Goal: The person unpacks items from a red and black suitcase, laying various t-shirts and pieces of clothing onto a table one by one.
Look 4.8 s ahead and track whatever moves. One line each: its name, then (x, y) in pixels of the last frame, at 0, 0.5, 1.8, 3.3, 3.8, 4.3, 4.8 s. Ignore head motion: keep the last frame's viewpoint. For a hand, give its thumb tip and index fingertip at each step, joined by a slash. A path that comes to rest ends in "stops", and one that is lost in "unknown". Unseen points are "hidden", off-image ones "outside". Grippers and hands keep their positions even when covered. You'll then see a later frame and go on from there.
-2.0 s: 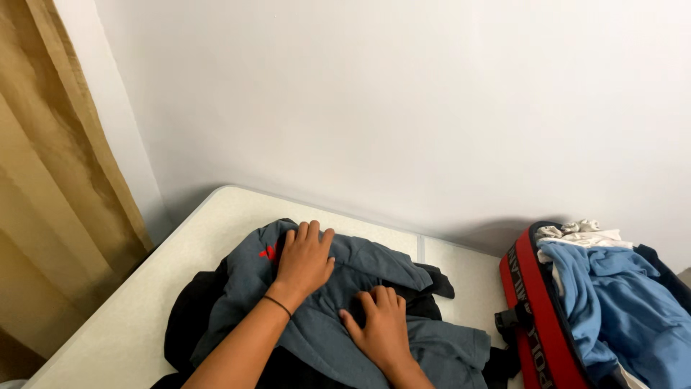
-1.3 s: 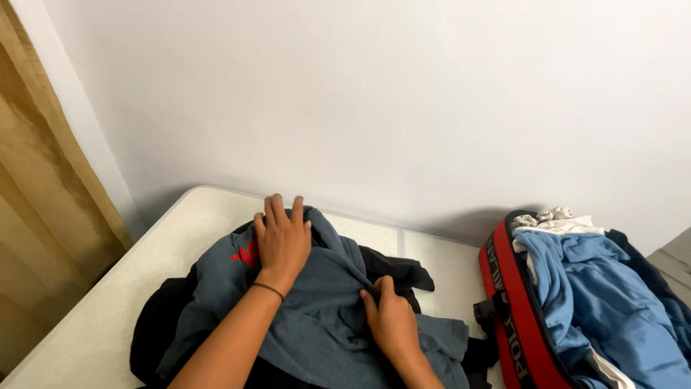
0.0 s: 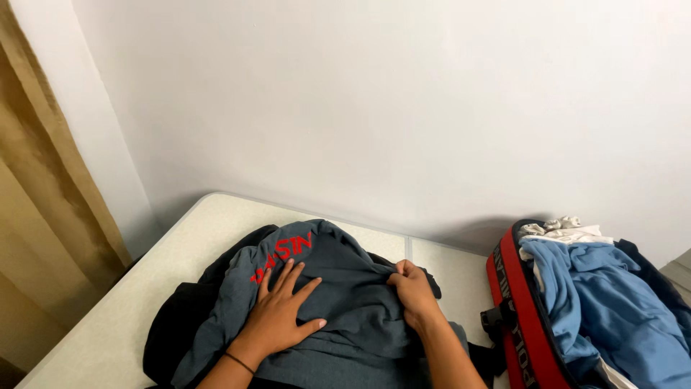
dark gray t-shirt with red lettering: (318, 308) (320, 306) (346, 298) stops
blue t-shirt: (607, 311) (607, 311) (648, 332) (609, 310) (617, 320) (627, 300) (593, 295)
left hand: (325, 325)/(320, 280) (324, 329)/(318, 285) (469, 288)/(451, 279) (549, 264)/(545, 260) (552, 229)/(545, 231) (556, 200)/(548, 207) (552, 262)/(529, 257)
right hand: (389, 279)/(397, 276) (373, 296)/(374, 276) (557, 273)/(557, 265) (601, 282)/(609, 279) (575, 281)/(610, 261) (566, 262)/(584, 267) (564, 237)/(573, 249)

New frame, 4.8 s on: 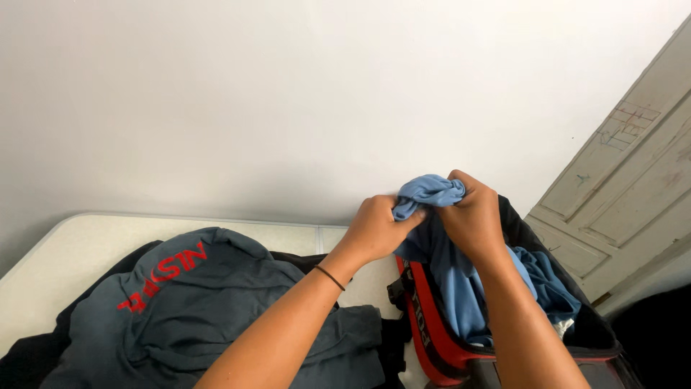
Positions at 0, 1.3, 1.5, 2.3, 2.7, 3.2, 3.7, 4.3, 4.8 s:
blue t-shirt: (448, 243) (432, 231) (389, 195) (251, 275) (235, 318) (239, 322) (230, 317) (222, 312) (232, 313)
left hand: (427, 218)/(413, 217) (375, 176)/(378, 164) (335, 124)/(343, 109) (142, 183)/(183, 188) (114, 280)/(83, 275) (224, 262)/(225, 252) (192, 234)/(186, 221) (151, 218)/(147, 211) (211, 265)/(188, 232)
right hand: (435, 193)/(443, 202) (453, 230)/(462, 221) (426, 182)/(447, 173) (246, 204)/(266, 178) (245, 250)/(257, 236) (234, 305)/(248, 281) (238, 318)/(251, 285) (244, 312)/(253, 250) (256, 282)/(259, 257)

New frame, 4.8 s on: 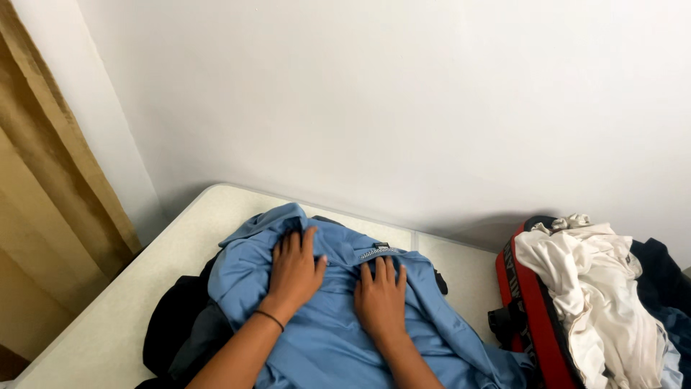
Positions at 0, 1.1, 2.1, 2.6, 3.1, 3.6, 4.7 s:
white t-shirt with dark print: (592, 294) (592, 294) (568, 293) (577, 301) (578, 297) (589, 288) (547, 276)
left hand: (324, 260)/(310, 226) (397, 299)/(388, 271) (537, 275)/(549, 253) (528, 267)/(539, 265) (531, 246)/(557, 242) (574, 218)/(599, 210) (513, 240)/(484, 214)
right hand: (358, 285)/(365, 262) (483, 265)/(486, 248) (555, 286)/(563, 277) (561, 286)/(574, 275) (542, 312)/(542, 308) (589, 272)/(590, 271) (581, 295)/(609, 275)

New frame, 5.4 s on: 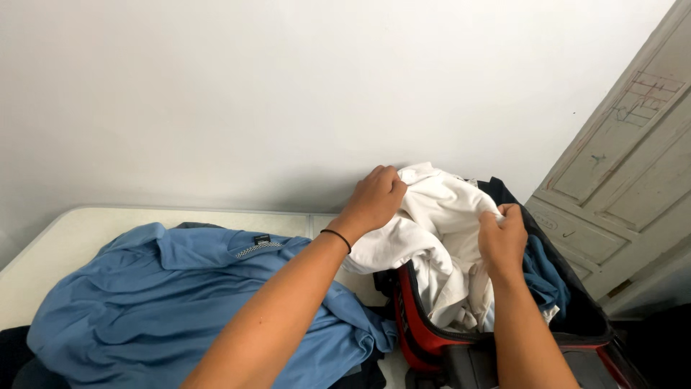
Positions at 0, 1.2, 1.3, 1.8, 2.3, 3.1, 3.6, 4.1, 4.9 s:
white t-shirt with dark print: (432, 227) (427, 233) (428, 231) (432, 219) (393, 223) (409, 244) (412, 230) (416, 217) (408, 215)
left hand: (400, 183)/(395, 188) (417, 235)/(386, 217) (420, 233)/(397, 200) (417, 185)/(410, 169) (360, 165)/(363, 152) (397, 293)/(388, 212) (382, 218)/(387, 198) (398, 190)/(395, 172) (377, 172)/(381, 152)
right hand: (487, 216)/(494, 214) (456, 217)/(457, 211) (461, 214)/(462, 208) (458, 200)/(463, 183) (417, 236)/(428, 210) (435, 215)/(425, 200) (402, 243)/(403, 204) (434, 204)/(453, 191) (399, 227)/(405, 208)

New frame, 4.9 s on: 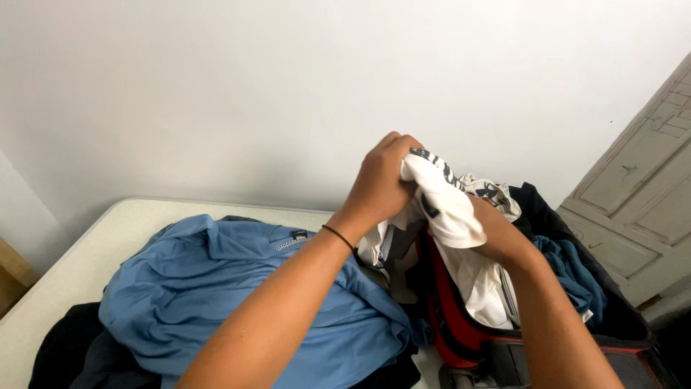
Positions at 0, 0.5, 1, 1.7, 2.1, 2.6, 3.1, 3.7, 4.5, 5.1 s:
white t-shirt with dark print: (443, 216) (378, 185) (93, 355) (190, 311) (152, 295) (139, 287) (157, 303) (185, 296) (188, 273) (188, 273)
white shirt with dark stripes: (383, 249) (383, 249) (383, 249) (383, 249) (383, 249) (383, 249) (383, 249) (383, 249) (425, 221) (440, 225)
left hand: (416, 172)/(422, 154) (348, 107)/(352, 88) (190, 185)/(221, 200) (78, 221)/(74, 243) (38, 230)/(66, 232) (39, 248)/(39, 250) (230, 253)/(223, 243) (245, 269)/(219, 246) (413, 254)/(396, 211) (410, 204)/(412, 191)
right hand: (432, 227)/(437, 210) (454, 183)/(451, 161) (346, 203)/(334, 208) (281, 243)/(291, 222) (275, 220)/(280, 214) (256, 197)/(260, 183) (256, 272)/(264, 257) (316, 287)/(323, 266) (440, 216)/(446, 210) (431, 251)/(452, 222)

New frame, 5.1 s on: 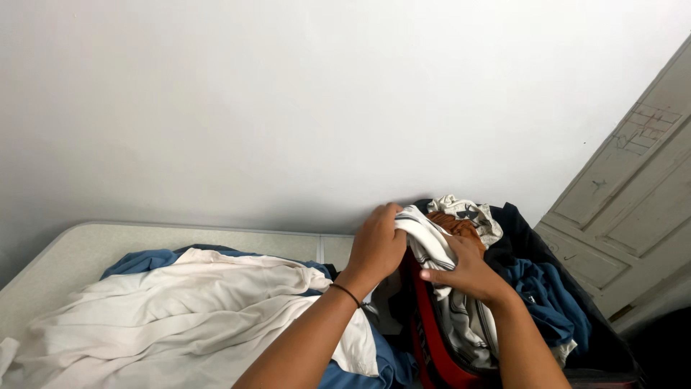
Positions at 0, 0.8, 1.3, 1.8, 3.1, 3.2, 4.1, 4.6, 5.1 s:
white shirt with dark stripes: (430, 246) (411, 199) (383, 221) (281, 194) (138, 272) (136, 267) (88, 266) stops
pale blue shirt: hidden (354, 255) (323, 270) (272, 247) (230, 350) (229, 350) (214, 334) (237, 324) (229, 323)
left hand: (400, 226)/(401, 212) (366, 146)/(380, 117) (360, 215)/(350, 176) (254, 162)/(228, 146) (194, 257)/(180, 249) (208, 260)/(180, 254) (202, 255)/(197, 253) (187, 286)/(186, 280) (203, 296)/(198, 269)
right hand: (421, 271)/(440, 240) (426, 268)/(437, 212) (442, 240)/(455, 212) (372, 200)/(370, 184) (230, 293)/(244, 260) (228, 311)/(237, 264) (240, 316)/(246, 311) (293, 246)/(301, 256) (242, 289)/(243, 277)

